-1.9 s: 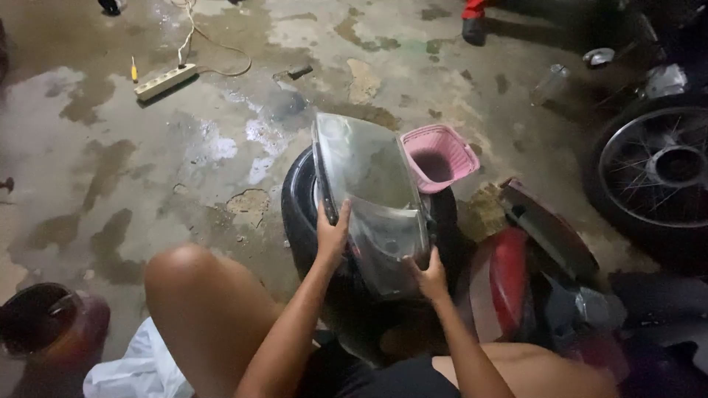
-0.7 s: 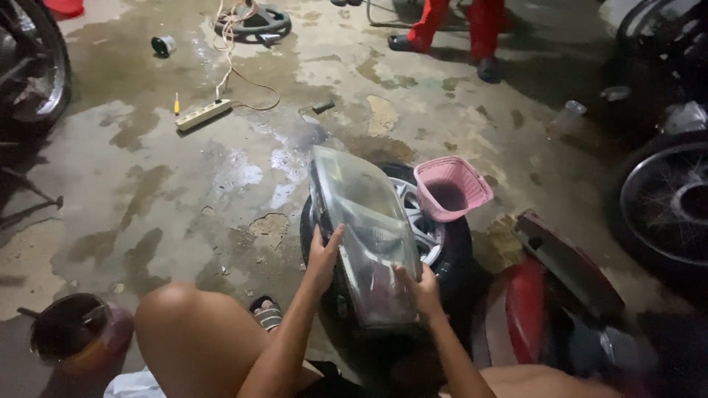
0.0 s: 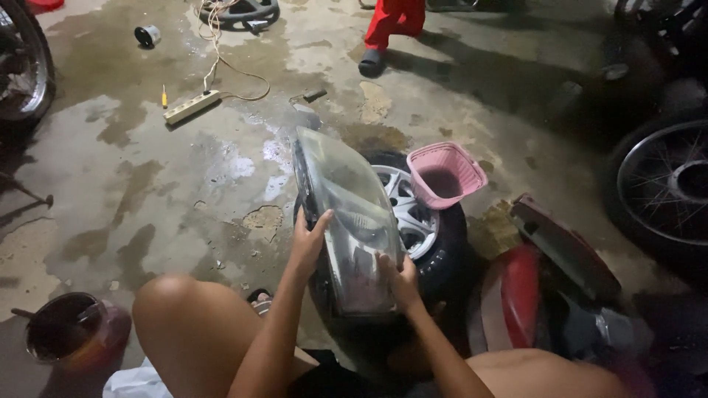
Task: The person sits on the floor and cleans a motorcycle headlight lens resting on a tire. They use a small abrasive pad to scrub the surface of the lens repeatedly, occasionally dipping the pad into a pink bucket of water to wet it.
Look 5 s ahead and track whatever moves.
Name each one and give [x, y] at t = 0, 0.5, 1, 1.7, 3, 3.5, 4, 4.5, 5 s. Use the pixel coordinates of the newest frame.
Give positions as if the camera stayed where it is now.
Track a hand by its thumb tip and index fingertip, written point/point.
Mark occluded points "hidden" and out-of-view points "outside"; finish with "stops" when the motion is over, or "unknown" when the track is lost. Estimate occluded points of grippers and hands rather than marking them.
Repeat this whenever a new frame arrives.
clear headlight assembly: [348, 219] [347, 225] [355, 232] [358, 230] [362, 215] [364, 225] stops
small dark abrasive pad: hidden hidden hidden [349, 187] [356, 214] [358, 196] [351, 178] [352, 174] [348, 181]
left hand: [336, 205]/[308, 197] [332, 199]/[305, 195] [333, 196]/[315, 195] [330, 189]/[322, 193] [340, 182]/[327, 185] [336, 185]/[322, 188] [333, 184]/[326, 182] [334, 182]/[327, 183] [334, 189]/[329, 189]
right hand: [378, 250]/[384, 254] [379, 248]/[380, 255] [399, 253]/[400, 265] [332, 216]/[344, 191] [334, 247]/[347, 218] [338, 228]/[350, 200] [338, 200]/[349, 180] [332, 198]/[346, 175] [334, 206]/[342, 180]

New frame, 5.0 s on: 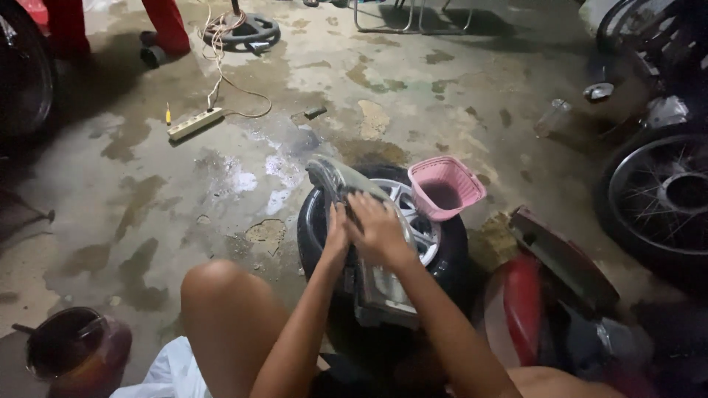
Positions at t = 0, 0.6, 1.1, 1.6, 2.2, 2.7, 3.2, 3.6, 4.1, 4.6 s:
small dark abrasive pad: [354, 196] [355, 197] [367, 235] [377, 261] [375, 258] [367, 235] [367, 230] [390, 297] [385, 284] [391, 294]
left hand: [339, 204]/[334, 205] [356, 220]/[343, 210] [343, 212]/[337, 213] [346, 204]/[334, 208] [340, 210]/[344, 204] [349, 202]/[338, 201] [341, 204]/[330, 210] [345, 214]/[348, 206] [342, 215]/[339, 208] [338, 212]/[342, 206]
right hand: [341, 220]/[348, 196] [344, 217]/[352, 197] [352, 271]/[360, 237] [356, 302]/[366, 264] [356, 298]/[364, 261] [352, 268]/[358, 236] [350, 267]/[358, 230] [371, 343]/[379, 294] [366, 335]/[375, 287] [365, 336]/[379, 296]

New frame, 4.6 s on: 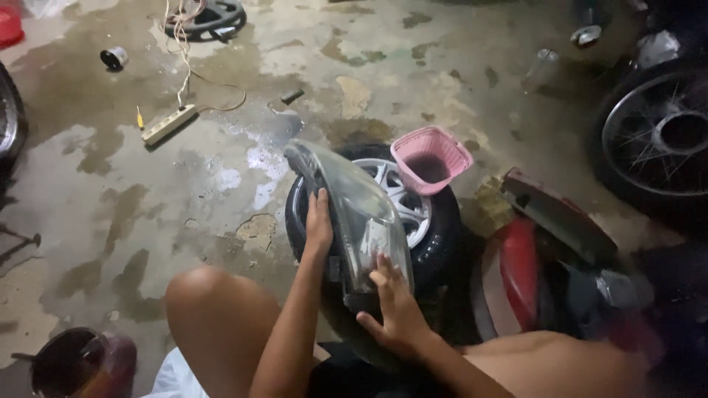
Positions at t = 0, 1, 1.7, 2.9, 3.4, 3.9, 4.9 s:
clear headlight assembly: [354, 219] [346, 210] [343, 225] [342, 224] [343, 218] [340, 212] [346, 221]
small dark abrasive pad: [382, 271] [361, 222] [345, 182] [351, 177] [358, 241] [357, 217] [355, 174]
left hand: [321, 194]/[326, 187] [323, 178]/[298, 178] [319, 185]/[296, 174] [323, 186]/[296, 169] [320, 189]/[291, 175] [319, 187]/[290, 172] [325, 188]/[295, 172]
right hand: [359, 314]/[369, 274] [347, 266]/[347, 225] [337, 206]/[339, 177] [339, 199]/[347, 174] [346, 280]/[351, 236] [343, 264]/[357, 217] [344, 197]/[352, 171]

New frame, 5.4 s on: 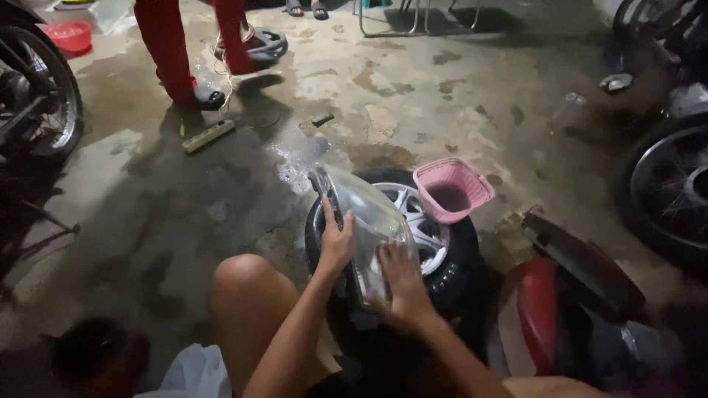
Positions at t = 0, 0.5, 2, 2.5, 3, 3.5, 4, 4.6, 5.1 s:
clear headlight assembly: [365, 234] [373, 245] [369, 244] [373, 246] [370, 246] [369, 247] [373, 246] stops
small dark abrasive pad: [388, 250] [393, 284] [386, 247] [388, 284] [389, 246] [382, 216] [393, 260] [398, 273] [397, 275]
right hand: [369, 292]/[381, 246] [368, 337]/[384, 282] [363, 294]/[378, 246] [365, 337]/[374, 284] [365, 294]/[378, 247] [366, 250]/[378, 212] [369, 308]/[383, 261] [378, 310]/[395, 271] [369, 312]/[390, 276]

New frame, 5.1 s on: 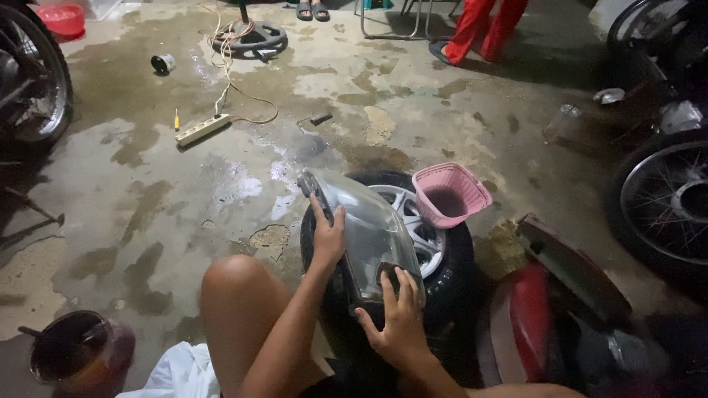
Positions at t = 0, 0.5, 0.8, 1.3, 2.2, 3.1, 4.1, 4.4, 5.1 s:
small dark abrasive pad: [388, 274] [389, 254] [382, 229] [378, 257] [366, 265] [366, 246] [365, 251] [370, 246] [382, 254]
right hand: [359, 311]/[381, 275] [354, 300]/[379, 252] [358, 266]/[375, 225] [385, 273]/[385, 267] [376, 279]/[369, 277] [377, 288]/[361, 251] [359, 303]/[352, 254] [366, 289]/[356, 253] [362, 310]/[373, 254]

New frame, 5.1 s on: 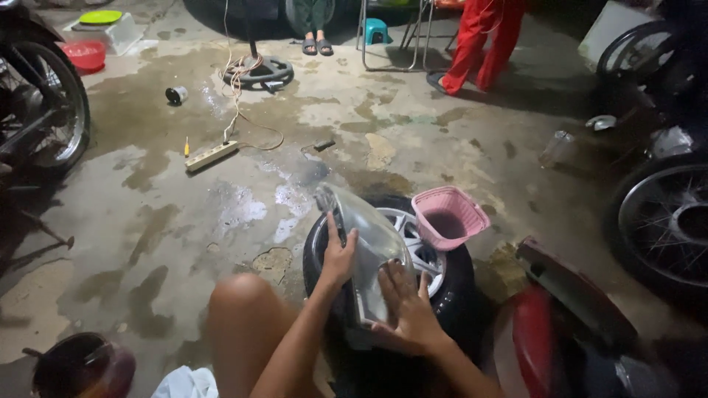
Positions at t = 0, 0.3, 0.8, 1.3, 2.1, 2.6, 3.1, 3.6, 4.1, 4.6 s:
small dark abrasive pad: [389, 270] [371, 281] [395, 258] [366, 294] [393, 257] [367, 282] [389, 248] [372, 275] [388, 268] [406, 256]
right hand: [369, 325]/[380, 271] [358, 347]/[358, 287] [370, 309]/[384, 257] [351, 364]/[352, 302] [372, 305]/[381, 258] [353, 350]/[352, 291] [373, 293]/[378, 248] [358, 333]/[356, 280] [360, 327]/[368, 273] [385, 300]/[397, 256]

